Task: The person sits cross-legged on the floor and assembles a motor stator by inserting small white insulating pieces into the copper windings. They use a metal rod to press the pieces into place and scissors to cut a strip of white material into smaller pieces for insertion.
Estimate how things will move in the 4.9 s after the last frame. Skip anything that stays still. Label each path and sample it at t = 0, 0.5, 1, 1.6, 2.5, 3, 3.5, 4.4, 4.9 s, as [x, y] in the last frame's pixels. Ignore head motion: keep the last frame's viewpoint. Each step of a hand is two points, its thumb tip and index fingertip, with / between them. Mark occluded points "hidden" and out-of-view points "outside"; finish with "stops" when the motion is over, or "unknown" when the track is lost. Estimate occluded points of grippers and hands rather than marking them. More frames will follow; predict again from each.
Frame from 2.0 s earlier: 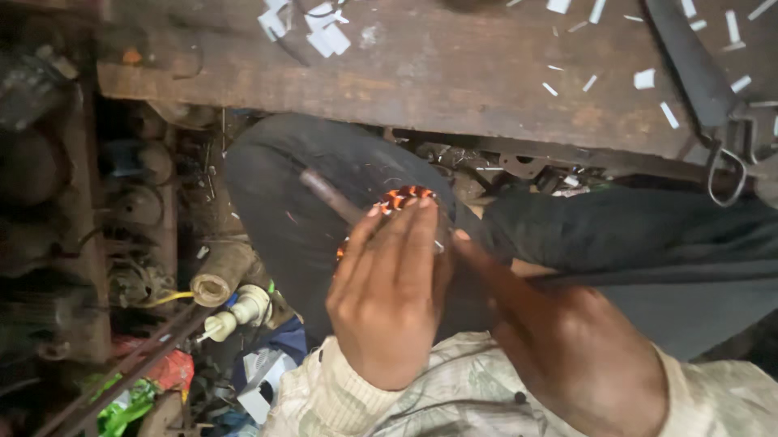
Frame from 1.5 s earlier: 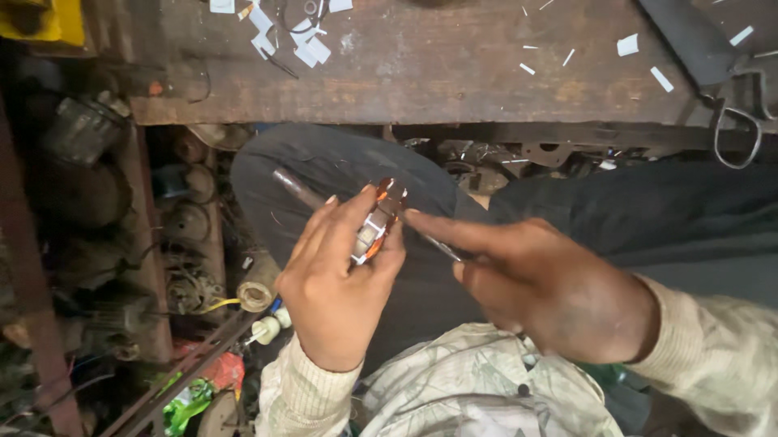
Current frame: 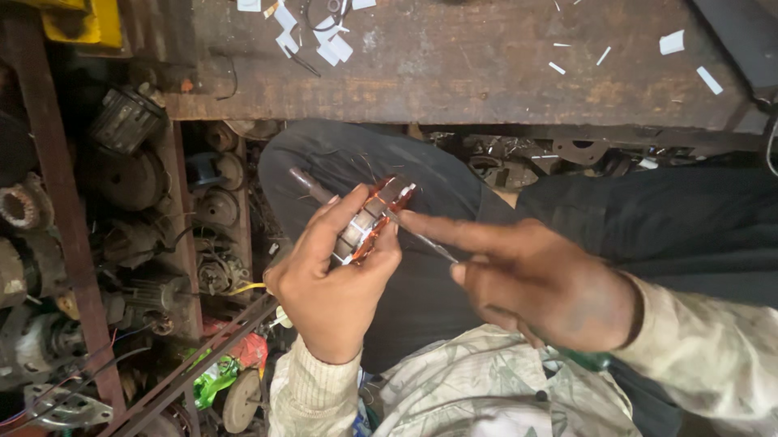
green-handled screwdriver: [489, 285] [498, 274] [506, 281] [486, 271] [477, 247] [469, 272] [473, 271] [480, 269] [544, 174]
left hand: [386, 226]/[354, 187] [401, 225]/[373, 195] [393, 224]/[363, 190] [383, 230]/[351, 188] [384, 233]/[349, 192] [388, 233]/[355, 192] [395, 227]/[365, 193] stops
right hand: [459, 278]/[410, 214] [471, 273]/[419, 213] [474, 262]/[412, 217] [478, 277]/[410, 218] [486, 270]/[408, 214] [475, 293]/[422, 228] [454, 311]/[430, 229] [484, 291]/[425, 224] [483, 281]/[428, 239]

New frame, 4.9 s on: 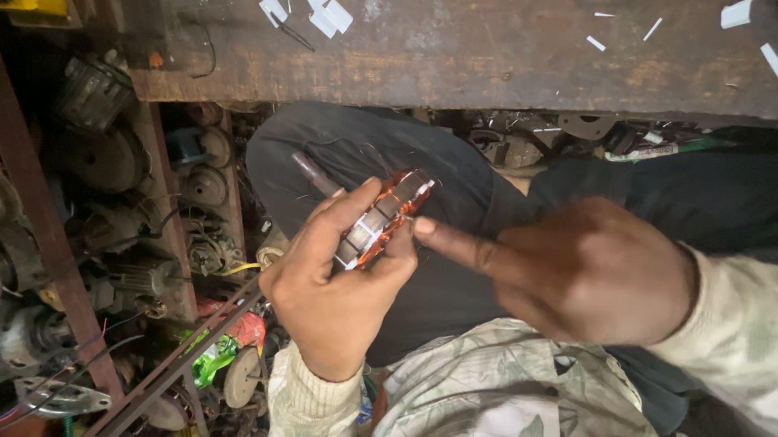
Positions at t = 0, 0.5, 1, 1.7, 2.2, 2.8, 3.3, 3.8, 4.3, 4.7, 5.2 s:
copper-wound stator with shaft: [383, 218] [372, 226] [358, 235] [506, 184] [615, 70] [593, 51] [610, 42] [614, 40] [634, 32] [631, 43] [633, 57]
green-handled screwdriver: [564, 158] [632, 56] outside outside outside outside outside stops
left hand: [397, 222]/[363, 180] [391, 240]/[353, 192] [379, 259]/[331, 204] [503, 211]/[480, 143] [607, 73]/outside [585, 68]/outside [603, 49]/outside [610, 20]/outside [632, 56]/outside [635, 57]/outside [622, 91]/[619, 12]
right hand: [497, 274]/[438, 230] [559, 303]/[510, 253] [744, 21]/outside outside outside outside [772, 41]/outside [727, 69]/outside [703, 62]/[733, 11] [682, 76]/[692, 25] outside

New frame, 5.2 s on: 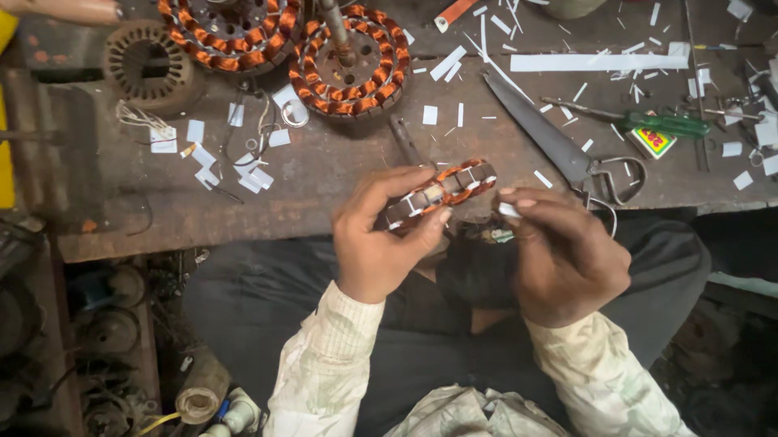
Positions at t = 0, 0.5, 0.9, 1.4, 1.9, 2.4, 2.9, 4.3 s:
copper-wound stator with shaft: [440, 194] [447, 205] [450, 207] [451, 210] [455, 209] [455, 208] [452, 211] [453, 227]
small white insulating piece: [509, 210] [466, 217] [471, 225] [474, 223] [474, 218] [478, 216] [471, 221] [488, 253]
left hand: [442, 212]/[424, 174] [453, 227]/[441, 183] [454, 230]/[445, 187] [457, 232]/[447, 194] [460, 229]/[452, 191] [462, 231]/[459, 193] [466, 238]/[445, 189] [484, 276]/[477, 242]
right hand: [515, 211]/[529, 208] [488, 226]/[473, 221] [483, 223]/[480, 224] [479, 229]/[486, 224] [493, 234]/[484, 220] [492, 234]/[483, 220] [474, 237]/[483, 194] [487, 267]/[500, 240]

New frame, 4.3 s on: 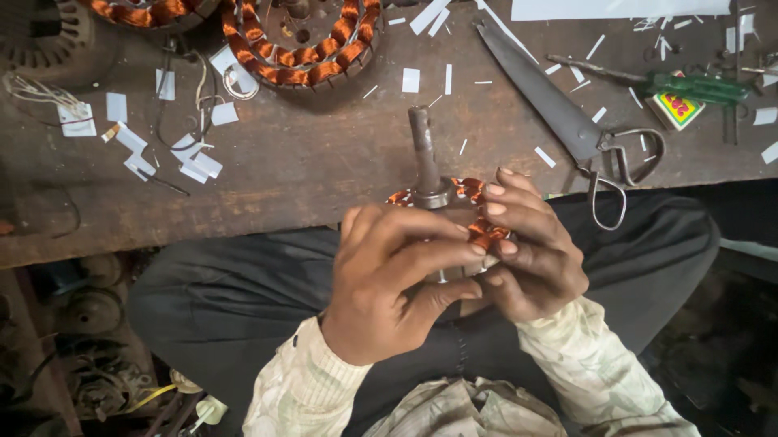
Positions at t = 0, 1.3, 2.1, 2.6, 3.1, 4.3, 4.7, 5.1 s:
copper-wound stator with shaft: [447, 228] [442, 230] [438, 229] [411, 197] [426, 209] [436, 117] [450, 113] [463, 108]
large metal scissors: [581, 136] [581, 136] [581, 136] [581, 136] [581, 136] [581, 136] [581, 136] [606, 138]
small white insulating piece: [489, 261] [478, 255] [477, 243] [432, 201] [462, 218] hidden hidden hidden
left hand: [483, 291]/[475, 253] [469, 278]/[454, 244] [471, 268]/[455, 230] [433, 235]/[408, 188] [358, 205]/[363, 151] [457, 126]/[446, 94] [456, 129]/[443, 83] [431, 127]/[405, 73]
right hand: [486, 273]/[503, 242] [469, 265]/[502, 235] [471, 248]/[497, 229] [445, 222]/[460, 193] [468, 243]/[490, 215] [560, 154]/[565, 150] [616, 144]/[624, 135] [637, 189]/[641, 161]

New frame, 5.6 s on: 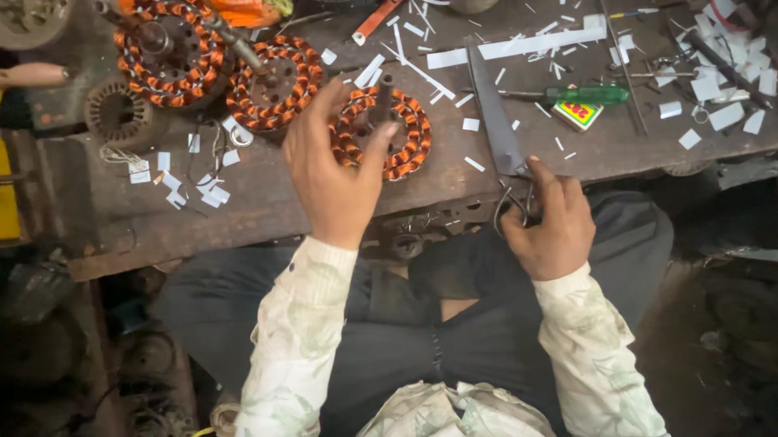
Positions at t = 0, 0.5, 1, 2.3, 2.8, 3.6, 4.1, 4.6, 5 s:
copper-wound stator with shaft: [378, 135] [382, 142] [374, 145] [391, 146] stops
large metal scissors: [509, 158] [515, 154] [489, 149] [491, 145] [491, 145] [491, 145] [491, 145] [491, 145] [505, 163]
left hand: [390, 127]/[337, 87] [379, 136]/[368, 113] [368, 137]/[368, 113] [375, 218]/[348, 180] [428, 266]/[426, 244] [421, 331]/[424, 324] [372, 228]/[386, 218] [371, 280]/[389, 281] [355, 290]/[374, 292]
right hand: [517, 208]/[532, 159] [522, 203]/[550, 158] [497, 201]/[499, 177] [508, 204]/[497, 193] [547, 231]/[515, 204] [383, 250]/[380, 232] [399, 291]/[386, 299] [504, 190]/[513, 166] [516, 201]/[533, 148]

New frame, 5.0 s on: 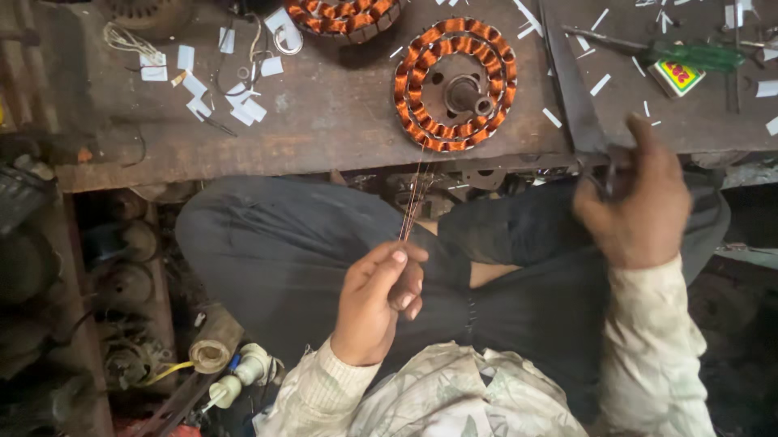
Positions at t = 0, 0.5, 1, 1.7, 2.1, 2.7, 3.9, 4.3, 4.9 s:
large metal scissors: [588, 136] [548, 277] [511, 267] [762, 137] [726, 129] [740, 140] [581, 133] [584, 143] [592, 145]
left hand: [399, 255]/[420, 260] [397, 263]/[418, 271] [398, 271]/[421, 282] [297, 103]/[305, 91] [373, 65]/[360, 32] outside [694, 9]/outside [683, 6]/outside [666, 5]/outside
right hand: [591, 182]/[636, 125] [578, 298]/[587, 256] [564, 253]/[532, 249] [673, 180]/[762, 160] [658, 165]/[731, 143] [672, 172]/[752, 150] [550, 208]/[557, 161] [559, 219]/[562, 157] [567, 215]/[569, 157]

